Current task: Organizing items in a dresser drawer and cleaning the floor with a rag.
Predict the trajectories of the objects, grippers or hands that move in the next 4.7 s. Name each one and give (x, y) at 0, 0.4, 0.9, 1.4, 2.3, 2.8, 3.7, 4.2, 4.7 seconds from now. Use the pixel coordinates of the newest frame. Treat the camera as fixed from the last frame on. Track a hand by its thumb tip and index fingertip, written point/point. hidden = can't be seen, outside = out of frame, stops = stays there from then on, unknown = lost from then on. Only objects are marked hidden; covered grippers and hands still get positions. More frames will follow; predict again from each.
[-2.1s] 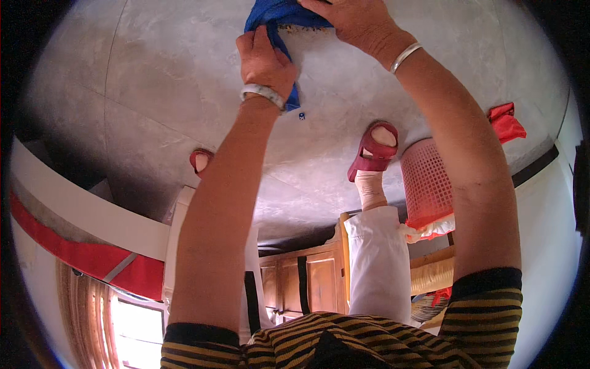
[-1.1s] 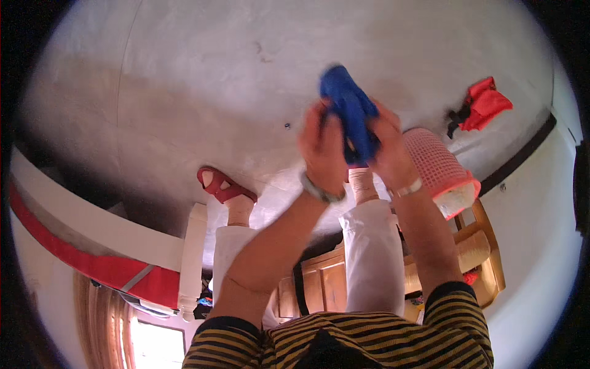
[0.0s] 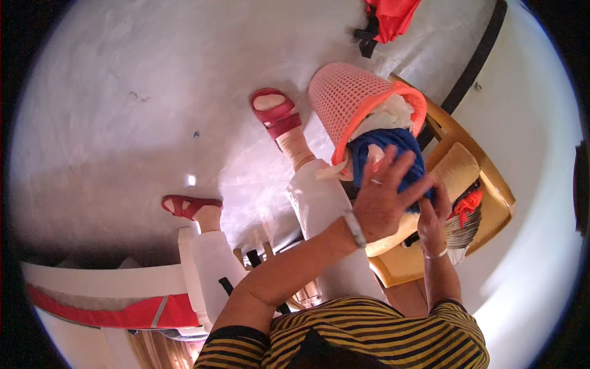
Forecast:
blue cloth rag: (392, 152) (435, 241) (395, 220) (124, 90) (158, 98) (275, 181) (406, 161) (413, 238) (436, 256)
left hand: (405, 193)/(418, 166) (385, 163)/(383, 146) (386, 195)/(404, 184) (237, 241)/(241, 219) (229, 233)/(237, 215) (228, 234)/(233, 218) (300, 242)/(301, 220) (413, 220)/(408, 217) (412, 207)/(412, 189)
right hand: (424, 196)/(427, 181) (448, 261)/(465, 248) (406, 233)/(413, 200) (133, 79)/(116, 65) (171, 100)/(161, 100) (283, 171)/(267, 159) (439, 167)/(432, 161) (415, 323)/(425, 312) (470, 266)/(462, 255)

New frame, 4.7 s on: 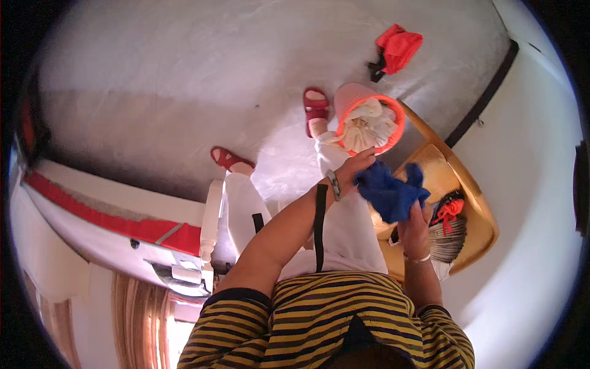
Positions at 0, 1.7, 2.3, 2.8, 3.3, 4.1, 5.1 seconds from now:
blue cloth rag: (391, 192) (312, 170) (331, 133) (352, 90) outside hidden hidden
left hand: (373, 153)/(380, 151) (246, 220)/(249, 217) (173, 242)/(175, 245) (133, 231)/(136, 229) (85, 189)/(86, 190) unknown
right hand: (415, 198)/(407, 188) (331, 168)/(325, 164) (372, 185)/(378, 181) (368, 88)/(373, 82) outside unknown

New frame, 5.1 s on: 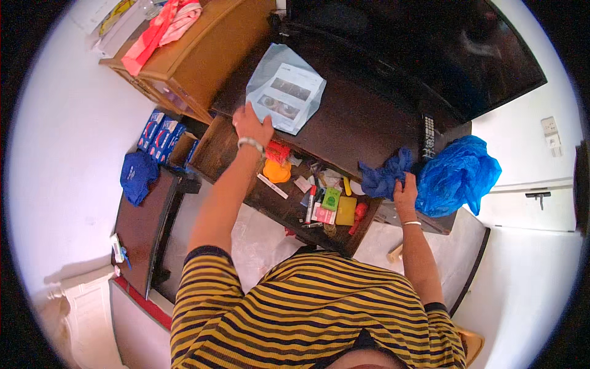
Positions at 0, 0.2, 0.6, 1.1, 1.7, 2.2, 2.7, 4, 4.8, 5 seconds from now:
blue cloth rag: (384, 175) (389, 179) (386, 182) (393, 178) (395, 178) (397, 179) (399, 168) (349, 138) stops
light blue mesh document pouch: (286, 89) (290, 88) (276, 102) (236, 170) (268, 157) (265, 165) (250, 171) (466, 183) (503, 240) (492, 243)
left hand: (272, 119)/(253, 102) (275, 104)/(248, 88) (254, 118)/(253, 111) (229, 189)/(225, 182) (288, 173)/(284, 173) (276, 186)/(279, 185) (256, 202)/(250, 187) (419, 200)/(424, 190) (497, 213)/(499, 212) (480, 209)/(482, 209)
right hand: (400, 181)/(406, 172) (402, 183)/(406, 174) (400, 186)/(406, 174) (402, 183)/(409, 172) (404, 183)/(410, 172) (405, 184)/(410, 173) (410, 171)/(416, 167) (482, 225)/(481, 213) (506, 293)/(510, 274) (503, 289)/(506, 272)

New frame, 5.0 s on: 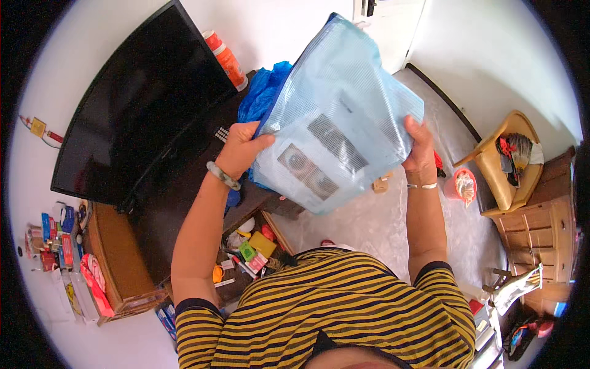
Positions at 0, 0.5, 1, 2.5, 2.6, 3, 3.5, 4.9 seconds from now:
light blue mesh document pouch: (334, 120) (319, 122) (326, 107) (224, 229) (227, 235) (231, 296) (211, 287) (198, 277)
left hand: (273, 137)/(280, 130) (254, 148)/(259, 141) (241, 143)/(246, 136) (203, 261)/(203, 244) (206, 264)/(206, 249) (211, 305)/(214, 297) (203, 308)/(198, 299) (230, 315)/(236, 313)
right hand: (413, 113)/(396, 97) (382, 108)/(383, 93) (396, 97)/(393, 85) (254, 188)/(248, 175) (254, 198)/(249, 187) (246, 267)/(245, 263) (225, 265)/(229, 260) (269, 291)/(271, 288)

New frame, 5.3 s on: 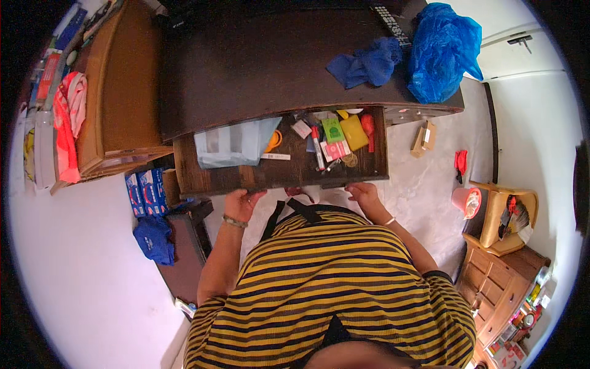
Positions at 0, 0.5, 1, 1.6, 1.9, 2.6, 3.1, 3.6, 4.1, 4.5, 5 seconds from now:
dark wooden drawer: (281, 152) (292, 119) (292, 121) (292, 121) (292, 121) hidden hidden hidden hidden hidden hidden
blue plastic bag: (442, 53) (442, 53) (439, 51) (412, 69) (422, 100) (431, 122) (435, 137) (460, 150) (500, 153) (500, 159) (502, 174)
left hand: (245, 190)/(254, 180) (239, 125)/(240, 121) (250, 160)/(255, 152) (401, 95)/(393, 77) (425, 95)/(420, 89) (400, 42)/(413, 49) (483, 113)/(486, 120) (497, 123)/(495, 120) (504, 102)/(504, 109) (515, 143)/(514, 155) (525, 136)/(521, 146)
right hand: (350, 189)/(347, 190) (345, 127)/(346, 117) (429, 62)/(452, 54) (397, 133)/(399, 117) (470, 121)/(478, 117) (480, 207)/(481, 202) (462, 163)/(465, 155) (511, 189)/(509, 188) (547, 201)/(547, 195) (527, 199)/(527, 191) (513, 236)/(512, 230)

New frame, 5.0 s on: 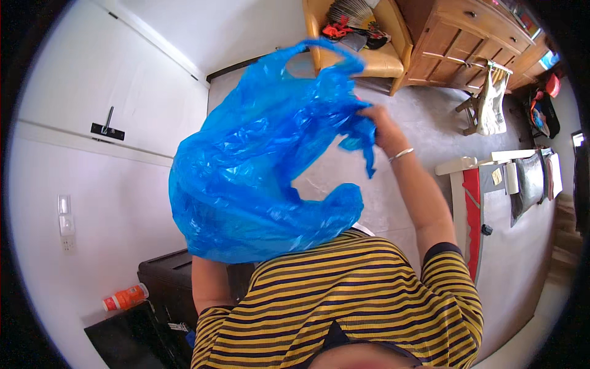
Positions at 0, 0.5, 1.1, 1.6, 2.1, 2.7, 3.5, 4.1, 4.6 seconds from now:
blue plastic bag: (263, 161) (321, 95) (351, 95) (320, 105) (301, 138) (353, 158) (361, 103) (333, 148) (342, 109)
left hand: (181, 190)/(200, 173) (261, 134)/(265, 130) (248, 146)/(257, 141) (274, 122)/(299, 119) (253, 149)/(273, 144) (245, 118)/(270, 111) (238, 143)/(240, 137) (226, 131)/(234, 135) (211, 81)/(215, 81)
right hand: (361, 109)/(351, 107) (388, 72)/(380, 70) (453, 66)/(441, 59) (398, 111)/(398, 102) (333, 161)/(323, 154) (425, 195)/(406, 179) (429, 199)/(431, 193) (457, 178)/(448, 173) (488, 147)/(481, 143)

